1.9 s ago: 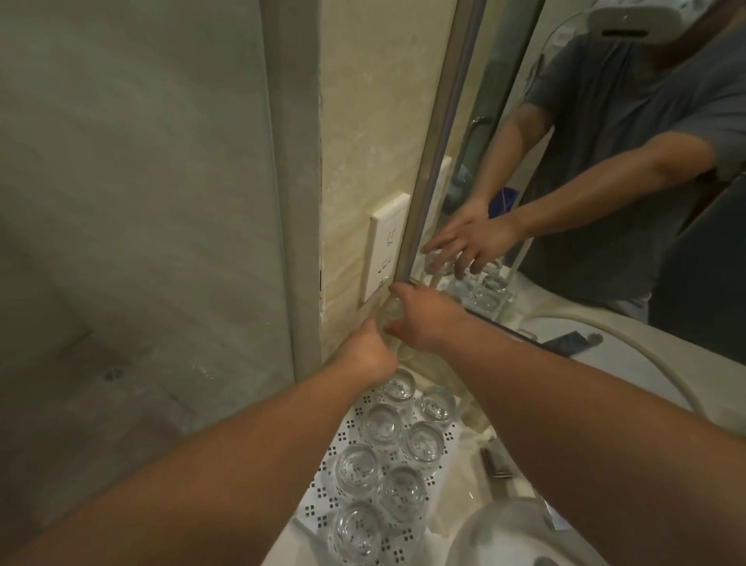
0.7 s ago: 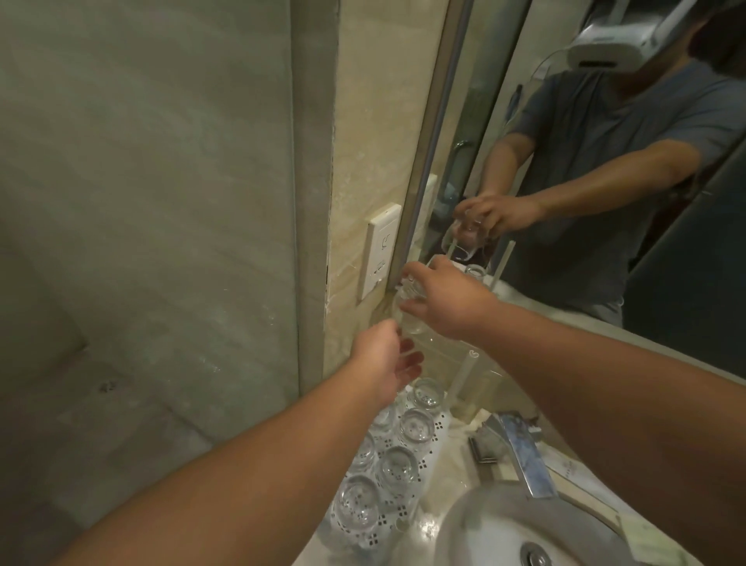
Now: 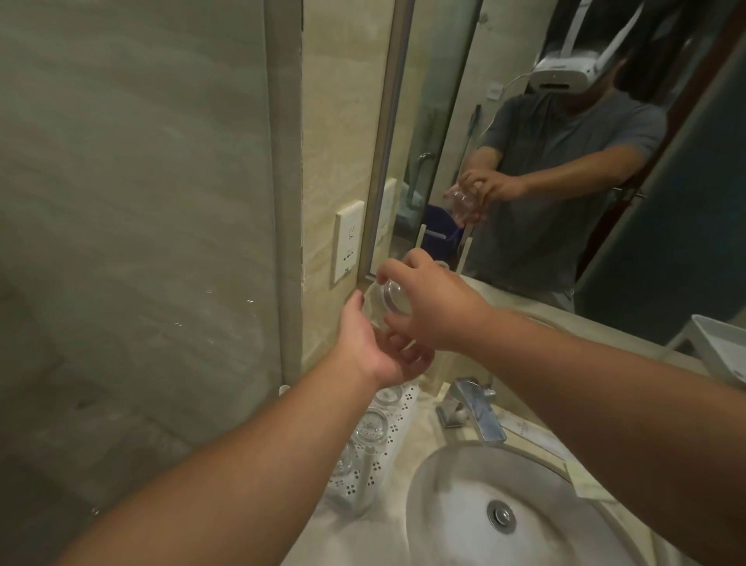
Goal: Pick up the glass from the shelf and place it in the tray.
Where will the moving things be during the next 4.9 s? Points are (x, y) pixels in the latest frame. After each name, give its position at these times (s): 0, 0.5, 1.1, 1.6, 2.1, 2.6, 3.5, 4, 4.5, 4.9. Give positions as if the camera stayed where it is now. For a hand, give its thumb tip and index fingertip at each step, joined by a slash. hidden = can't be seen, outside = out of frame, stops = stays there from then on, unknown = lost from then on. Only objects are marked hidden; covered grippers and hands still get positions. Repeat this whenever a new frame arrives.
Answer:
clear drinking glass: (388, 303) (416, 305) (467, 309) (502, 345) (600, 427) outside outside outside outside outside
left hand: (366, 288)/(421, 315) (421, 272)/(438, 297) (498, 316)/(465, 280) (536, 366)/(517, 315) (668, 476)/(630, 404) outside outside outside outside outside
right hand: (382, 313)/(377, 278) (406, 336)/(433, 297) (442, 340)/(487, 290) (492, 375)/(531, 320) (600, 460)/(641, 407) outside outside outside outside/(738, 563) outside

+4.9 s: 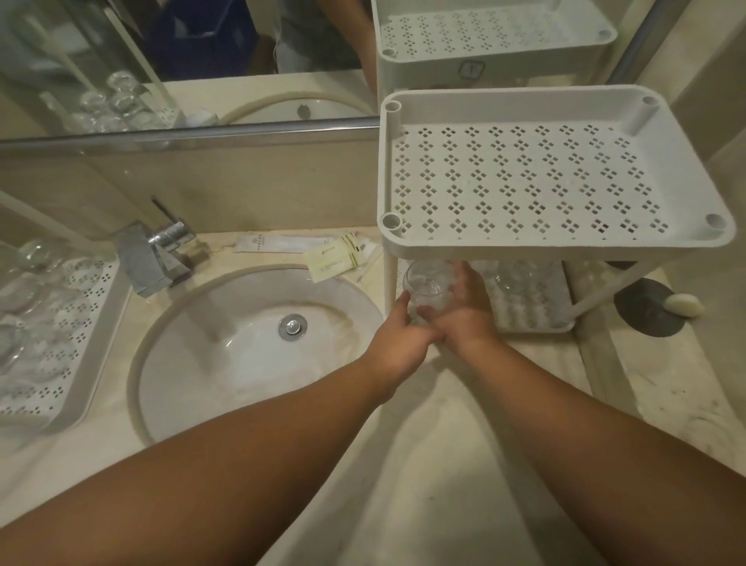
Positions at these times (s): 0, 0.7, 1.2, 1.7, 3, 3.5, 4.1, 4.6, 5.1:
left hand: (446, 330)/(407, 288) (331, 343)/(332, 314) (166, 344)/(174, 312) outside outside outside outside outside outside
right hand: (419, 305)/(447, 263) (373, 359)/(397, 311) (193, 353)/(207, 305) (21, 352)/(11, 299) outside outside outside outside outside

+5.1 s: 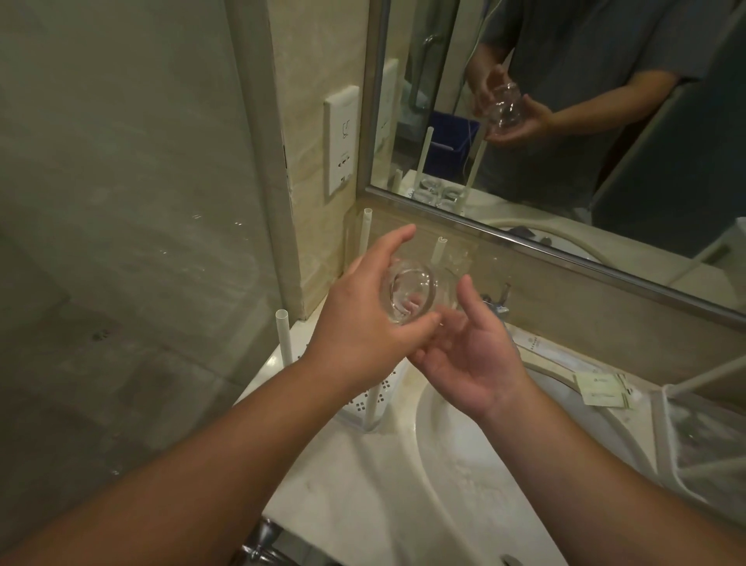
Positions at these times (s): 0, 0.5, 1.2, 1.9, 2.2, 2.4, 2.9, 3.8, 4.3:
clear drinking glass: (417, 293) (433, 303) (475, 324) (667, 434) outside outside outside outside outside
left hand: (438, 318)/(416, 228) (446, 345)/(411, 258) (481, 369)/(471, 298) (648, 474)/(689, 411) outside/(740, 458) outside outside outside outside
right hand: (459, 277)/(408, 296) (408, 302)/(455, 258) (444, 345)/(481, 290) (625, 442)/(681, 408) (726, 504)/outside outside outside outside outside

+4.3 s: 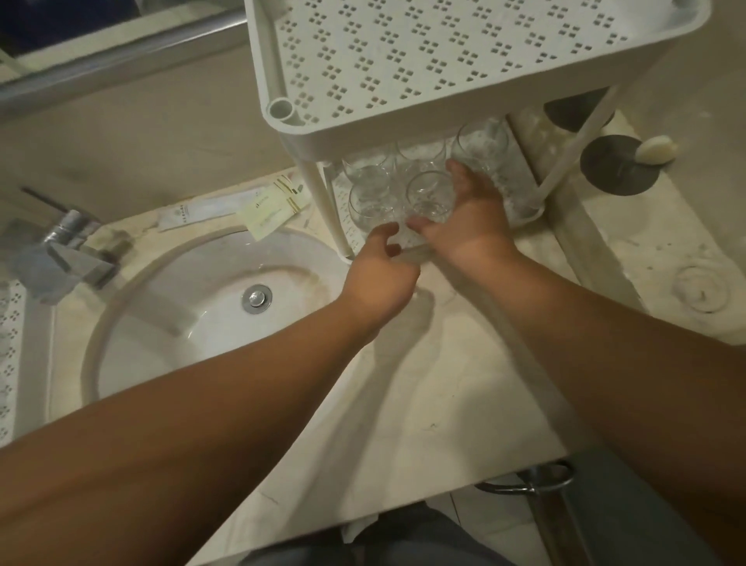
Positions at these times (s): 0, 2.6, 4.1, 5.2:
clear drinking glass: (480, 145) (480, 145) (480, 145) (456, 139)
clear drinking glass: (422, 155) (422, 155) (407, 158) (393, 157)
left hand: (410, 265)/(397, 222) (345, 156)/(330, 147) (368, 169)/(367, 188) (366, 167)/(365, 190)
right hand: (408, 216)/(448, 159) (374, 184)/(403, 157) (375, 159)/(393, 143) (422, 169)/(410, 139)

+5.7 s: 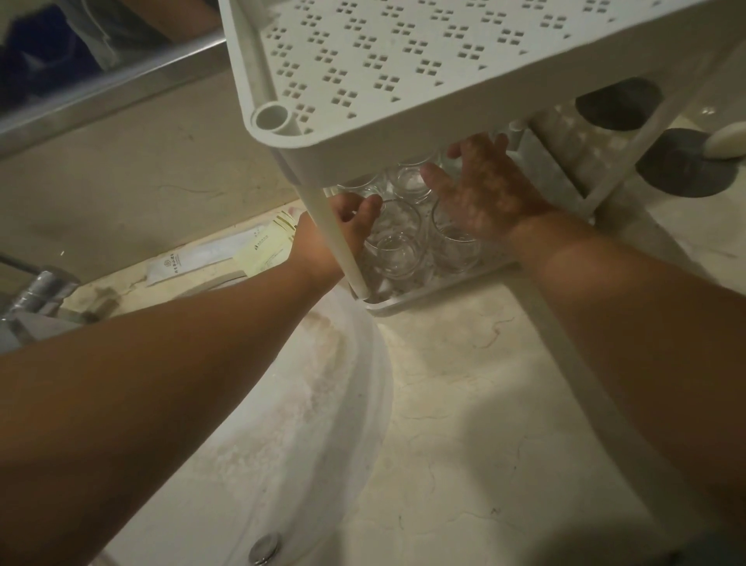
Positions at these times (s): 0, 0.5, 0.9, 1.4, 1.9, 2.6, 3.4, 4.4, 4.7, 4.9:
clear drinking glass: (457, 237) (457, 237) (452, 218) (432, 217) (420, 213) (415, 203) (419, 214) stops
left hand: (375, 192)/(377, 219) (379, 192)/(378, 220) (379, 202)/(364, 231) (359, 215)/(357, 222) (351, 221)/(341, 219) (340, 224)/(335, 226) (285, 243)/(282, 232) outside outside outside
right hand: (423, 168)/(447, 153) (442, 154)/(453, 158) (397, 261)/(421, 195) (395, 252)/(405, 194) (389, 246)/(395, 182) (382, 244)/(408, 170) (366, 302)/(404, 225) outside outside outside

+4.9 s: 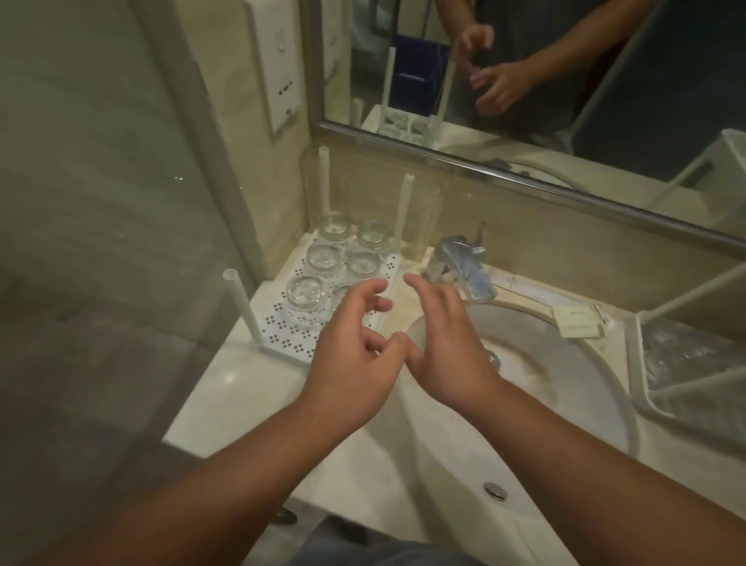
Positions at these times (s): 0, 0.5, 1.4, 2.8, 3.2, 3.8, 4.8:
clear drinking glass: (343, 299) (343, 299) (350, 309) (360, 210) (404, 237) (584, 320) outside
left hand: (402, 335)/(394, 281) (315, 301)/(316, 274) (317, 318)/(320, 306) (364, 174)/(368, 203) (429, 260)/(399, 197) (638, 358)/(590, 290) outside
right hand: (396, 334)/(406, 274) (344, 313)/(336, 272) (340, 326)/(335, 291) (352, 266)/(377, 211) (372, 276)/(436, 185) (559, 346)/(617, 279) outside

